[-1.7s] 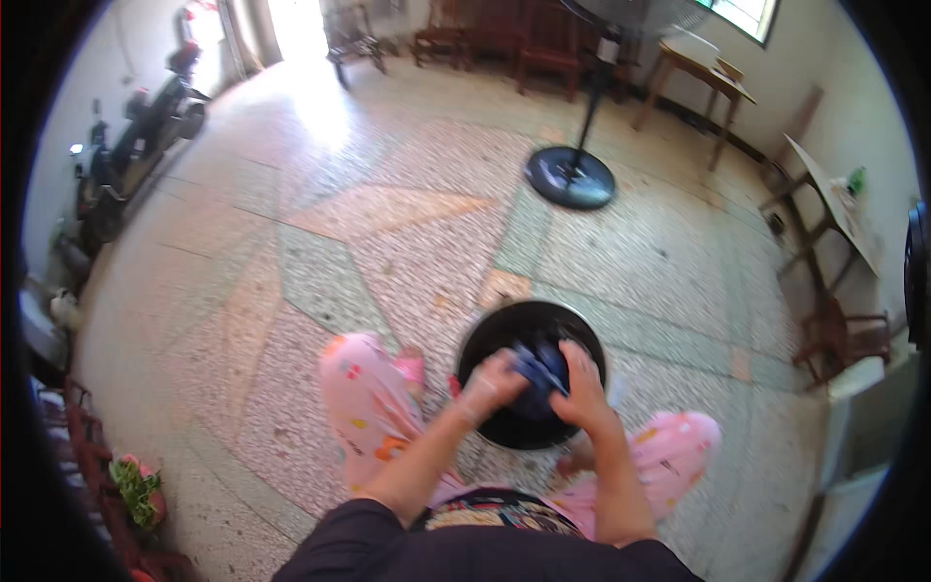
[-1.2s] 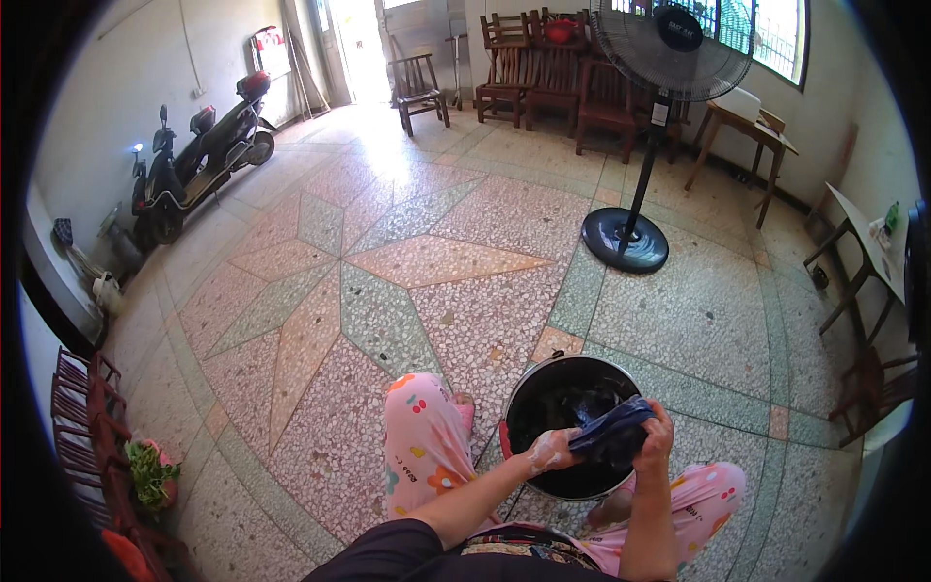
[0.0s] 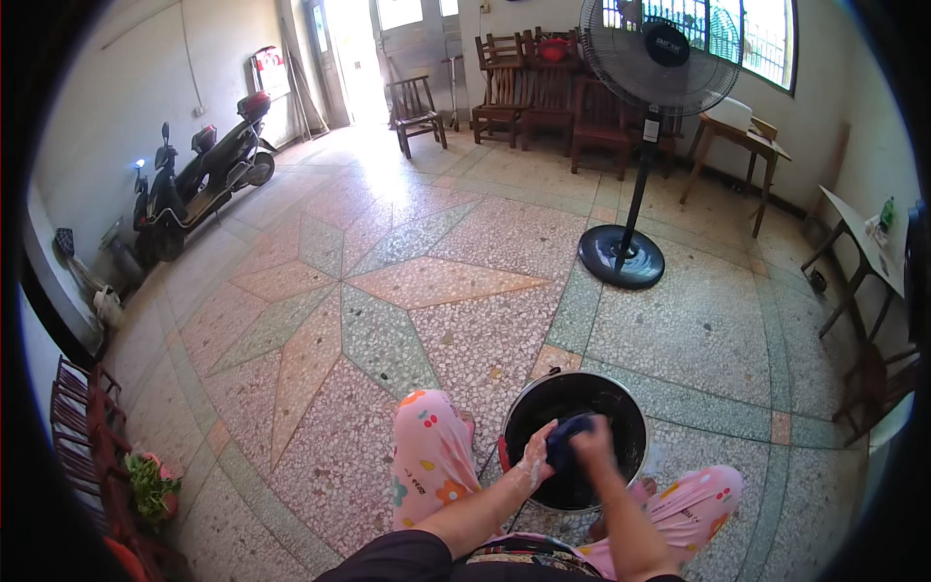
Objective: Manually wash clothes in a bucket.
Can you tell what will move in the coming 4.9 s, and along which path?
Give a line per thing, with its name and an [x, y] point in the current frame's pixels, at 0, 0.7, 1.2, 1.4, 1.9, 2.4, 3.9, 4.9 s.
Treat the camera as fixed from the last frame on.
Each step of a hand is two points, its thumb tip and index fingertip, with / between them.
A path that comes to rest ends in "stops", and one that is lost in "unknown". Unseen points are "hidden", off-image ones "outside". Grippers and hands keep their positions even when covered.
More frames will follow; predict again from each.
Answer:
dark blue garment: [569, 442] [569, 442] [578, 441] [572, 458] [558, 461] [569, 462] [670, 448] [550, 435]
left hand: [553, 422]/[569, 426] [559, 446]/[561, 446] [558, 453]/[567, 454] [544, 455]/[547, 449] [538, 434]/[550, 437] [531, 453]/[533, 454] [587, 454]/[600, 439] [533, 398]/[539, 397]
right hand: [580, 437]/[580, 428] [558, 446]/[566, 450] [560, 446]/[566, 451] [531, 469]/[539, 469] [566, 439]/[567, 434] [517, 476]/[523, 476] [731, 403]/[731, 389] [581, 473]/[589, 460]

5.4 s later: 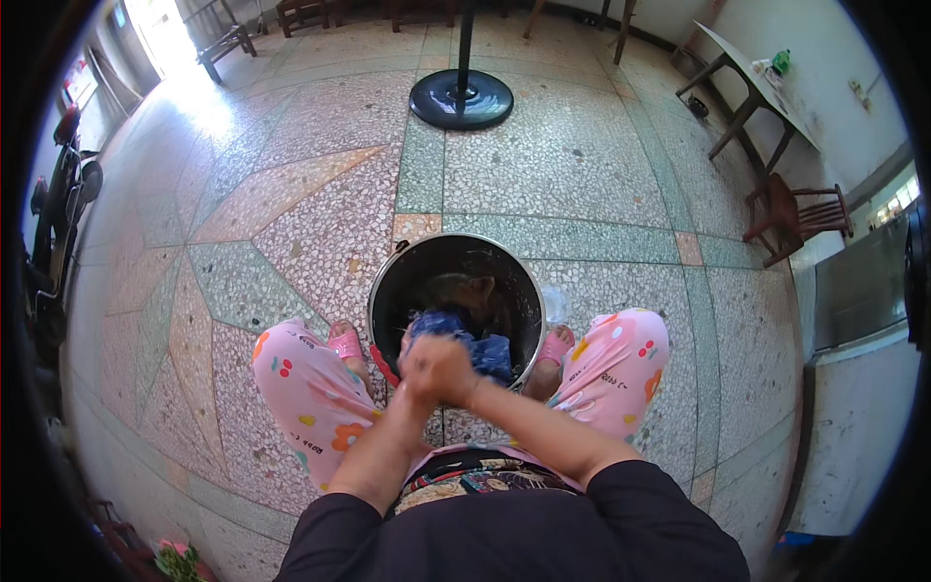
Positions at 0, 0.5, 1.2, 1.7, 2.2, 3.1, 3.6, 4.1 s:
dark blue garment: [460, 342] [467, 363] [428, 348] [465, 350] [468, 363] [456, 343] [520, 313] [508, 307]
left hand: [423, 328]/[413, 316] [439, 331]/[452, 327] [379, 292]/[389, 298] [414, 329]/[426, 329] [433, 330]/[448, 332] [422, 295]/[439, 294] [484, 354]/[466, 331] [467, 339]/[463, 335]
right hand: [411, 368]/[413, 362] [448, 314]/[456, 320] [451, 352]/[455, 351] [404, 366]/[409, 362] [442, 320]/[447, 328] [456, 314]/[458, 311] [590, 268]/[559, 266] [571, 259]/[546, 251]

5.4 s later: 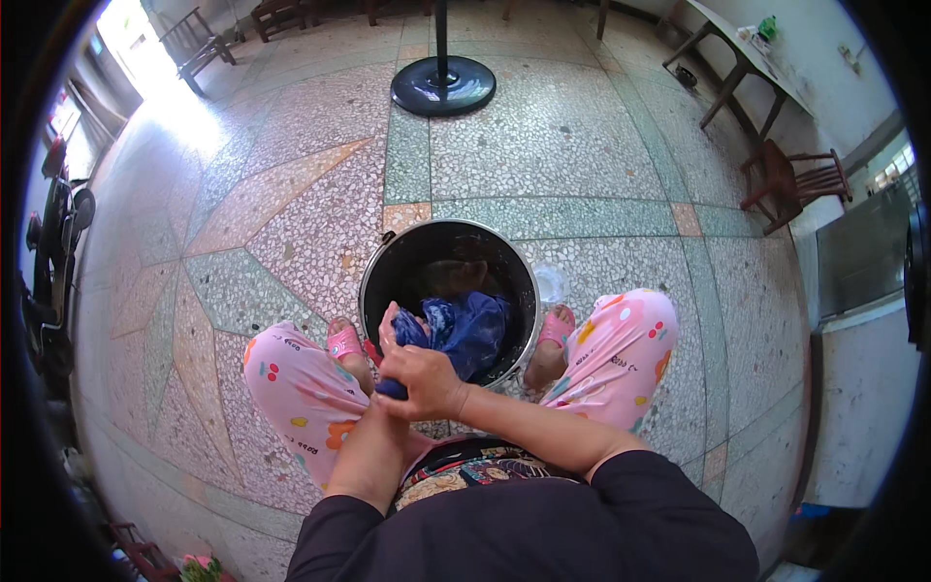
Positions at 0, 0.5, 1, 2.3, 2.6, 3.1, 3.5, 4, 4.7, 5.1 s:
dark blue garment: [454, 335] [471, 319] [443, 337] [430, 292] [451, 338] [452, 347] [491, 299] [444, 320] [424, 296] [456, 306]
left hand: [397, 317]/[406, 311] [415, 333]/[424, 322] [409, 293]/[424, 297] [334, 225]/[347, 246] [534, 389]/[522, 399] [542, 406]/[518, 414] [457, 288]/[470, 299] [403, 261]/[396, 245] [408, 286]/[422, 274] [433, 307]/[429, 266]
right hand: [393, 380]/[394, 356] [412, 341]/[418, 341] [453, 283]/[462, 283] [511, 289]/[506, 275] [492, 302]/[465, 286] [480, 308]/[466, 298] [518, 241]/[511, 228] [500, 294]/[488, 273] [464, 309]/[449, 285] [468, 274]/[463, 256]

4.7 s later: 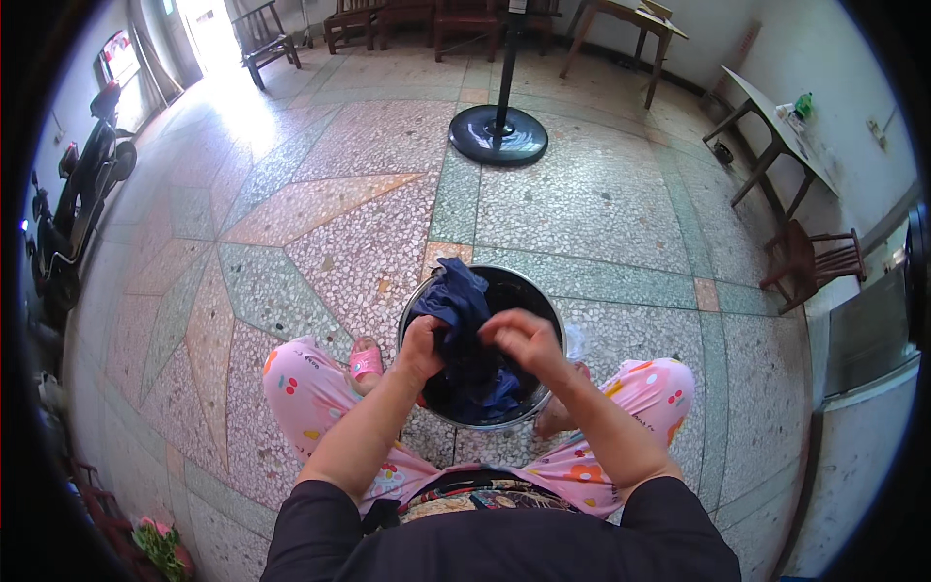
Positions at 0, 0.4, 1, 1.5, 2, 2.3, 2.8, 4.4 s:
dark blue garment: [463, 332] [494, 345] [492, 346] [485, 351] [485, 346] [480, 352] [490, 336] [485, 271]
left hand: [450, 320]/[465, 312] [473, 343]/[474, 306] [480, 345]/[484, 331] [459, 331]/[466, 328] [467, 323]/[479, 321] [464, 331]/[471, 327] [460, 295]/[474, 286] [482, 271]/[481, 237]
right hand: [502, 350]/[490, 326] [509, 319]/[507, 302] [507, 320]/[501, 303] [569, 331]/[566, 334] [542, 353]/[544, 349] [546, 355]/[546, 355] [538, 294]/[531, 286] [463, 376]/[466, 348]

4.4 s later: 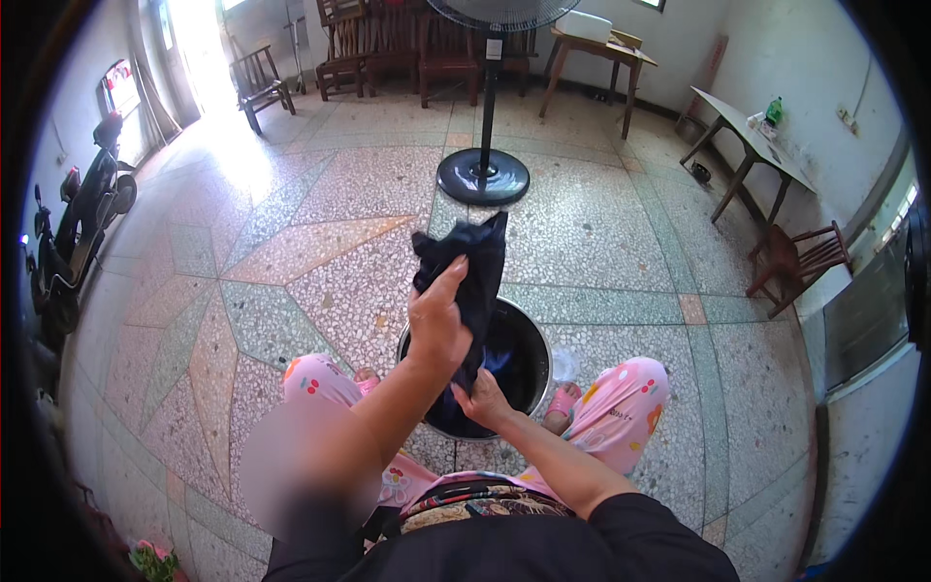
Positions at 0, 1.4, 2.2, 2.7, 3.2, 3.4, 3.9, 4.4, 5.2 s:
dark blue garment: [468, 291] [473, 365] [473, 362] [459, 392] [480, 378] [465, 376] [454, 349] [481, 386] [483, 393]
left hand: [462, 286]/[460, 259] [450, 355]/[445, 347] [447, 361]/[444, 348] [460, 358]/[470, 354] [459, 340]/[466, 349] [499, 346]/[505, 349] [398, 297]/[404, 298] [466, 364]/[473, 359] [462, 368]/[478, 366]
right hand: [456, 391]/[457, 365] [433, 371]/[434, 371] [434, 374]/[433, 366] [459, 346]/[462, 341] [487, 319]/[487, 321] [495, 307]/[491, 312] [494, 340]/[486, 333] [462, 355]/[471, 353] [466, 348]/[475, 354]

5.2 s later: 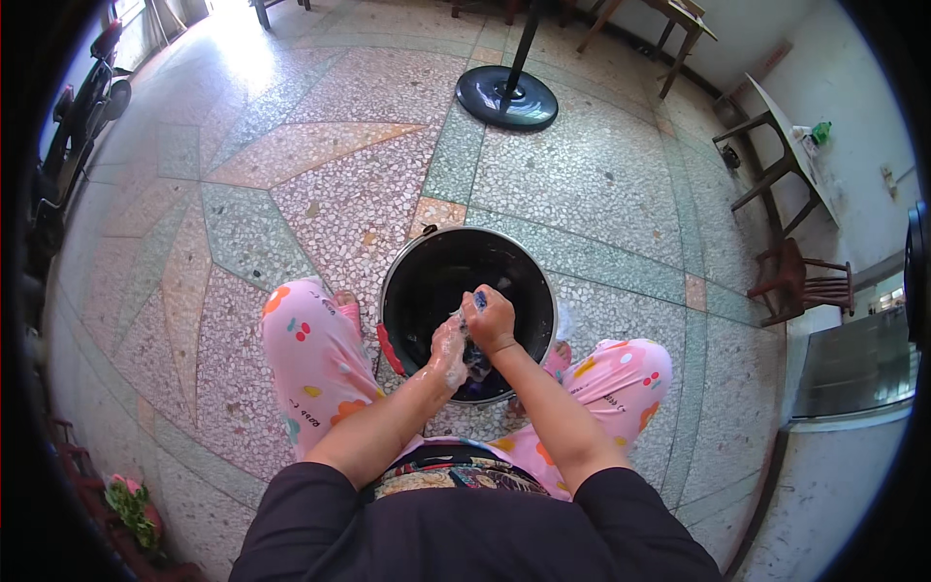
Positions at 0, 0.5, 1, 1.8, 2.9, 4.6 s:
dark blue garment: [474, 349] [468, 330] [455, 341] [474, 346] stops
left hand: [453, 315]/[472, 314] [455, 279]/[469, 282] [441, 306]/[445, 299] [444, 309]/[453, 307] [465, 319]/[476, 318] [464, 320]/[471, 319]
right hand: [464, 296]/[473, 304] [485, 291]/[492, 289] [440, 328]/[440, 307] [440, 330]/[444, 327] [470, 304]/[474, 311] [458, 311]/[466, 315]

